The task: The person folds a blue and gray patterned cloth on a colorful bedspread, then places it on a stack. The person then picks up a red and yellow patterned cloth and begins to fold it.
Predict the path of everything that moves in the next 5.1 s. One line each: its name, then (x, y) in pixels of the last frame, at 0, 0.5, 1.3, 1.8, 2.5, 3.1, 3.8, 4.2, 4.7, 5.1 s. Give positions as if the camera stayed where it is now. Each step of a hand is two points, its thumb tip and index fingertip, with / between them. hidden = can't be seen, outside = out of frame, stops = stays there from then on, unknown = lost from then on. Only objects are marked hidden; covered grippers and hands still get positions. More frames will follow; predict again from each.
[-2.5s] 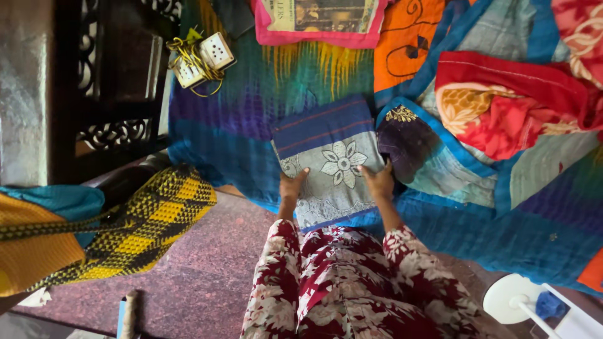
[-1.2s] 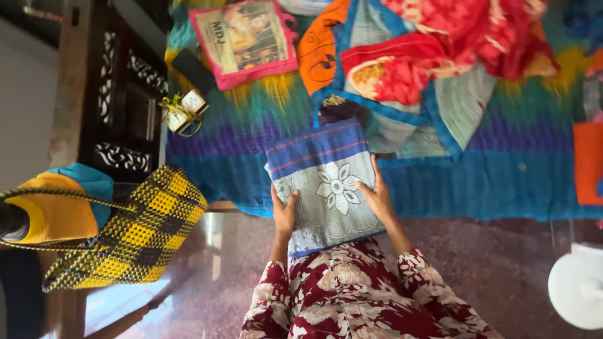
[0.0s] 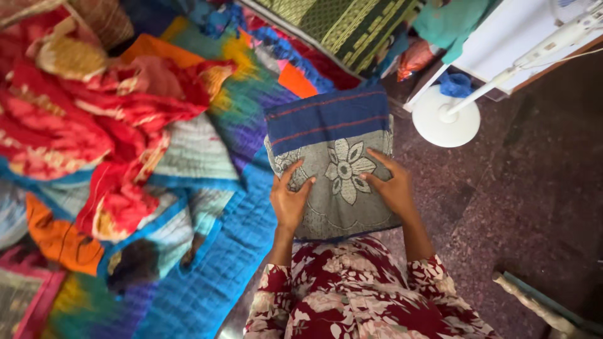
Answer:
folded blue and gray floral cloth: (334, 165) (349, 123) (359, 8) (366, 23) outside outside outside stops
red and yellow patterned cloth: (94, 118) (94, 118) (94, 118) (94, 118) (94, 118) (94, 118) (94, 118) (94, 118) (170, 38) (160, 26)
left hand: (313, 180)/(299, 160) (337, 100)/(326, 71) outside outside (362, 2)/(341, 17) outside (325, 17)/(306, 14) (261, 72)/(244, 70) (216, 89)/(200, 86) (242, 71)/(235, 69)
right hand: (360, 178)/(369, 151) (379, 95)/(385, 62) outside outside outside outside (340, 16)/outside (281, 62)/(256, 39) (262, 67)/(239, 45) (255, 65)/(235, 63)

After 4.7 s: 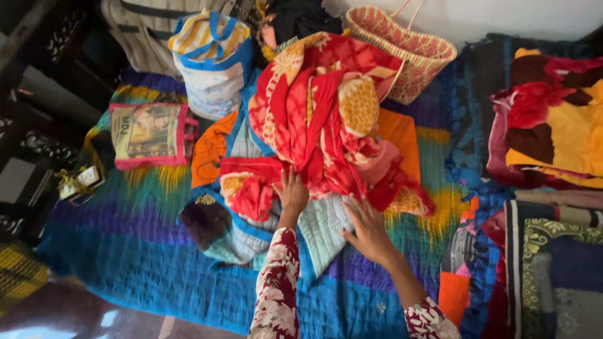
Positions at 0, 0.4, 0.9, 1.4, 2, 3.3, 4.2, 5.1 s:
red and yellow patterned cloth: (320, 127) (309, 139) (330, 206) (301, 256) (233, 275) (245, 259) (228, 275) (205, 273)
left hand: (304, 187)/(298, 172) (322, 225)/(319, 219) (273, 308)/(276, 293) (161, 336)/(149, 334) outside (178, 294)/(174, 278) (98, 323)/(99, 318) outside
right hand: (343, 234)/(346, 203) (335, 236)/(321, 221) (397, 269)/(390, 265) (331, 297)/(335, 290) (224, 292)/(211, 286) (191, 295)/(187, 285) (184, 323)/(184, 287) (224, 271)/(214, 261)

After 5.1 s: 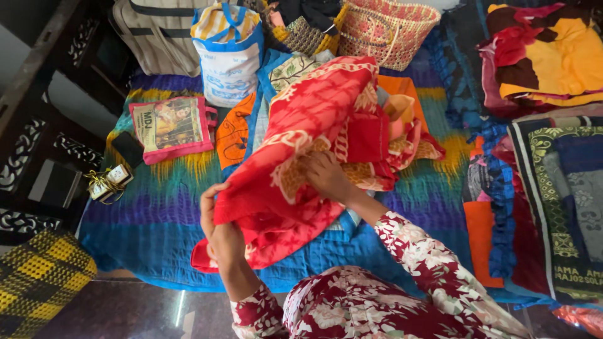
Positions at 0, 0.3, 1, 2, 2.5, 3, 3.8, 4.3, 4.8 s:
red and yellow patterned cloth: (311, 155) (316, 147) (311, 153) (325, 159) (318, 167) (317, 174) (321, 176) (313, 180) (314, 179)
left hand: (226, 196)/(225, 185) (235, 194)/(231, 186) (191, 201)/(194, 180) (241, 188)/(243, 189) (230, 180)/(220, 172) (246, 179)/(244, 174) (288, 155)/(287, 149) (267, 147)/(255, 123) (268, 125)/(275, 113)
right hand: (309, 180)/(302, 170) (302, 189)/(291, 169) (293, 171)/(290, 157) (286, 171)/(284, 164) (293, 150)/(301, 146) (302, 155)/(297, 148) (322, 151)/(321, 147) (337, 126)/(329, 121) (352, 125)/(347, 107)

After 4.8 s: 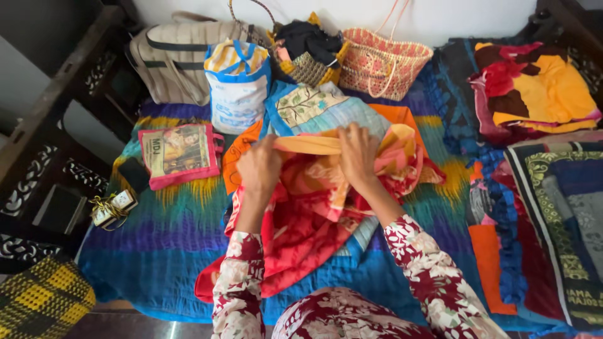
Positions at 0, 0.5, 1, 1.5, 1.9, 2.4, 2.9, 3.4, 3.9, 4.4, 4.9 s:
red and yellow patterned cloth: (311, 198) (303, 203) (299, 192) (309, 198) (300, 192) (302, 199) (307, 201) (303, 198) (308, 202) (311, 195) (316, 196)
left hand: (267, 147)/(273, 136) (298, 164)/(297, 140) (220, 129)/(213, 131) (266, 171)/(261, 168) (331, 202)/(323, 191) (318, 217)/(313, 207) (314, 237)/(309, 224) (317, 231)/(318, 220) (320, 228)/(320, 225) (304, 218)/(296, 205) (295, 216)/(284, 208)
right hand: (345, 145)/(339, 129) (314, 153)/(324, 153) (388, 149)/(386, 135) (370, 163)/(370, 156) (338, 198)/(328, 180) (341, 192)/(349, 187) (330, 230)/(323, 219) (336, 237)/(326, 221) (340, 228)/(338, 218) (332, 239)/(325, 227) (326, 259)/(324, 230)

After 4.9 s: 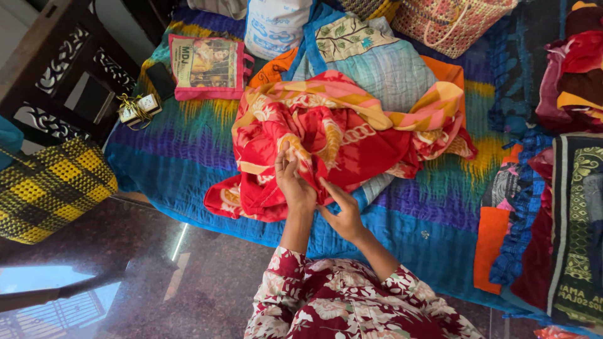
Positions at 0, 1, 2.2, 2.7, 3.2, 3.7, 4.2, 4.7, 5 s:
red and yellow patterned cloth: (320, 141) (330, 149) (356, 154) (350, 156) (350, 154) (349, 152) (350, 150) stops
left hand: (294, 158)/(284, 148) (361, 191)/(362, 181) (359, 179)/(357, 175) (370, 187)/(362, 180) (361, 168)/(361, 163) (361, 161)/(357, 157) (376, 165)/(379, 157) (395, 185)/(394, 172) (377, 171)/(365, 149)
right hand: (318, 206)/(322, 178) (419, 185)/(415, 172) (485, 188)/(487, 170) (473, 167)/(476, 155) (504, 171)/(513, 159) (500, 171)/(507, 170) (459, 168)/(464, 158) (420, 183)/(419, 175) (426, 190)/(425, 181)

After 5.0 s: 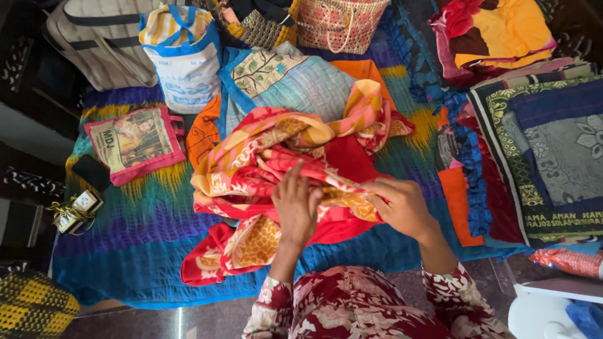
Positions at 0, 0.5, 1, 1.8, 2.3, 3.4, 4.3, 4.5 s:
red and yellow patterned cloth: (292, 179) (303, 184) (313, 186) (318, 187) (311, 181) (316, 185) (320, 187) (321, 188)
left hand: (323, 190)/(306, 174) (253, 177)/(256, 169) (237, 165)/(236, 158) (304, 215)/(292, 185) (350, 201)/(349, 189) (300, 179)/(304, 169) (297, 208)/(294, 206) (254, 199)/(253, 194)
right hand: (367, 195)/(363, 187) (420, 173)/(416, 167) (444, 160)/(446, 154) (422, 156)/(423, 148) (419, 157)/(421, 148) (410, 163)/(413, 147) (407, 159)/(407, 151) (406, 161)/(406, 154)

